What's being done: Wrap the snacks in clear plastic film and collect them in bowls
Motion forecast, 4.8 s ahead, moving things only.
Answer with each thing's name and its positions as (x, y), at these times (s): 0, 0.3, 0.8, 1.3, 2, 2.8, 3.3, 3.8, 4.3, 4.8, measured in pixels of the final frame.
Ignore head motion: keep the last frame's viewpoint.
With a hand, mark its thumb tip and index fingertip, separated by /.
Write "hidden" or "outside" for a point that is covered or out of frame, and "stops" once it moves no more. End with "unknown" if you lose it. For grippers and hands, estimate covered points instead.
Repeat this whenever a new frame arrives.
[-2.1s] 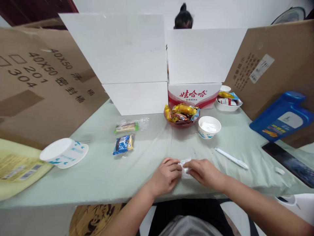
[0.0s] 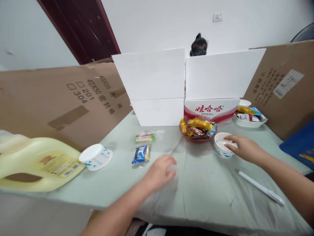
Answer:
clear plastic film: (156, 136) (158, 135) (167, 141) (169, 146) (180, 154) (188, 164) (196, 173) (200, 176) (197, 171) (198, 194)
green-edged snack packet: (145, 138) (139, 138) (167, 139) (171, 144) (182, 157) (188, 167) (200, 177) stops
white pen-shaped cutter: (260, 187) (260, 187) (260, 187) (260, 187) (250, 179) (200, 170) (258, 189) stops
left hand: (175, 168)/(177, 165) (156, 142)/(156, 132) (165, 137)/(165, 136) (166, 141)/(172, 134) (178, 154)/(178, 155) (187, 170)/(183, 153) (184, 165)/(183, 166) (172, 168)/(172, 168) (180, 168)/(183, 167) (180, 219)/(181, 220)
right hand: (225, 144)/(223, 141) (242, 191)/(237, 181) (240, 188)/(238, 176) (241, 186)/(239, 177) (254, 183)/(251, 177) (203, 171)/(195, 168) (211, 184)/(210, 165) (227, 186)/(223, 181) (210, 168)/(207, 167) (224, 217)/(223, 220)

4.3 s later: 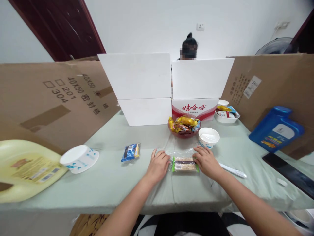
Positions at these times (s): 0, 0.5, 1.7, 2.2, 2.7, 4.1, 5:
clear plastic film: (184, 162) (184, 179) (190, 173) (190, 174) (175, 174) (172, 177) (178, 177)
green-edged snack packet: (185, 165) (185, 165) (183, 111) (184, 114) (188, 114) stops
left hand: (169, 161)/(171, 160) (169, 202)/(169, 203) (169, 183)/(173, 170) (169, 183)/(173, 171) (163, 208)/(168, 189) (146, 185)/(144, 174) (149, 182)/(152, 173)
right hand: (195, 158)/(193, 158) (205, 194)/(204, 197) (186, 116)/(186, 109) (185, 116)/(185, 115) (191, 192)/(185, 168) (199, 171)/(195, 165) (204, 168)/(202, 161)

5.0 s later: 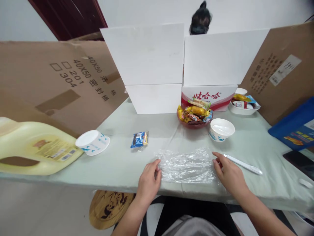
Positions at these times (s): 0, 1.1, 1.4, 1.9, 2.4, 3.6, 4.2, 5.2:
clear plastic film: (186, 167) (189, 169) (184, 168) (192, 171) (192, 161) (205, 179) (200, 174) (200, 172)
left hand: (158, 169)/(161, 161) (179, 178)/(182, 161) (164, 173)/(163, 155) (160, 181)/(165, 180) (165, 154)/(164, 151) (197, 197)/(207, 194) (196, 194)/(204, 193) (187, 173)/(195, 175)
right hand: (215, 160)/(213, 153) (198, 163)/(195, 155) (202, 178)/(202, 157) (230, 188)/(223, 185) (220, 159)/(220, 155) (240, 212)/(227, 210) (193, 158)/(193, 155) (202, 157)/(201, 149)

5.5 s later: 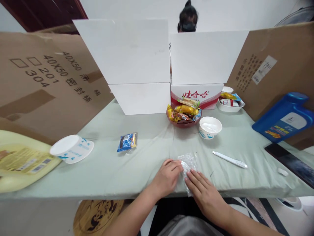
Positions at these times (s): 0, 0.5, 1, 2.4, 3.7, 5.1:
clear plastic film: (188, 168) (186, 164) (187, 163) (210, 128) hidden hidden
clear plastic film: (128, 145) (128, 145) (128, 145) (128, 145) (178, 156) (182, 160)
blue and yellow snack packets: (128, 142) (128, 142) (128, 142) (128, 142) (176, 161) (181, 162)
white pen-shaped cutter: (230, 159) (230, 159) (230, 159) (230, 159) (193, 159) (244, 182)
left hand: (176, 174)/(186, 172) (177, 174)/(185, 174) (179, 174)/(186, 174) (139, 155)/(149, 147) (165, 153)/(167, 152) (157, 151)/(157, 150)
right hand: (195, 194)/(183, 183) (184, 157)/(182, 156) (190, 148)/(188, 145) (214, 137)/(214, 137) (201, 162)/(193, 156) (212, 164)/(210, 164)

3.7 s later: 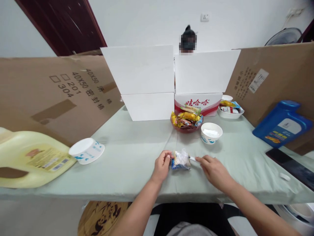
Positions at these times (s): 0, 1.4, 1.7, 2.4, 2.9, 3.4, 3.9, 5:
clear plastic film: (182, 159) (185, 163) (186, 166) (179, 180) (177, 176) (175, 174) (178, 178) (184, 173)
blue and yellow snack packets: (180, 163) (184, 163) (186, 165) (185, 175) (186, 176) (181, 179) (187, 155) (175, 120)
white pen-shaped cutter: (195, 159) (235, 170) stops
left hand: (170, 155)/(171, 154) (162, 153)/(162, 153) (166, 165)/(168, 157) (172, 198)/(178, 197) (163, 153)/(164, 151) (171, 202)/(170, 169) (177, 200)/(177, 171) (175, 195)/(177, 171)
right hand: (204, 164)/(195, 159) (213, 165)/(211, 165) (207, 178)/(204, 162) (213, 191)/(202, 190) (204, 191)/(193, 188) (187, 191)/(175, 164) (191, 164)/(183, 150) (174, 118)/(175, 115)

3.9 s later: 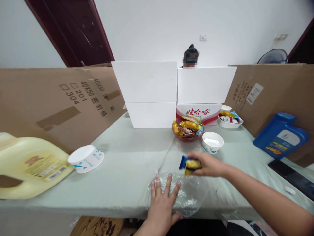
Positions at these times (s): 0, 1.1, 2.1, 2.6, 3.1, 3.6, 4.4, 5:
clear plastic film: (179, 190) (185, 185) (180, 172) (184, 181) (182, 165) (187, 165) (183, 169) (190, 176)
blue and yellow snack packets: (189, 165) (178, 128) stops
left hand: (179, 215)/(178, 183) (176, 210)/(179, 182) (164, 169)/(166, 162) (155, 199)/(161, 190) (160, 158)/(159, 149) (173, 166)/(173, 158) (161, 193)/(166, 176) (161, 178)/(164, 179)
right hand: (194, 175)/(186, 159) (176, 127)/(178, 123) (196, 172)/(194, 163) (220, 211)/(212, 208) (209, 160)/(207, 160) (205, 162)/(205, 156) (203, 195)/(199, 170) (222, 190)/(217, 190)

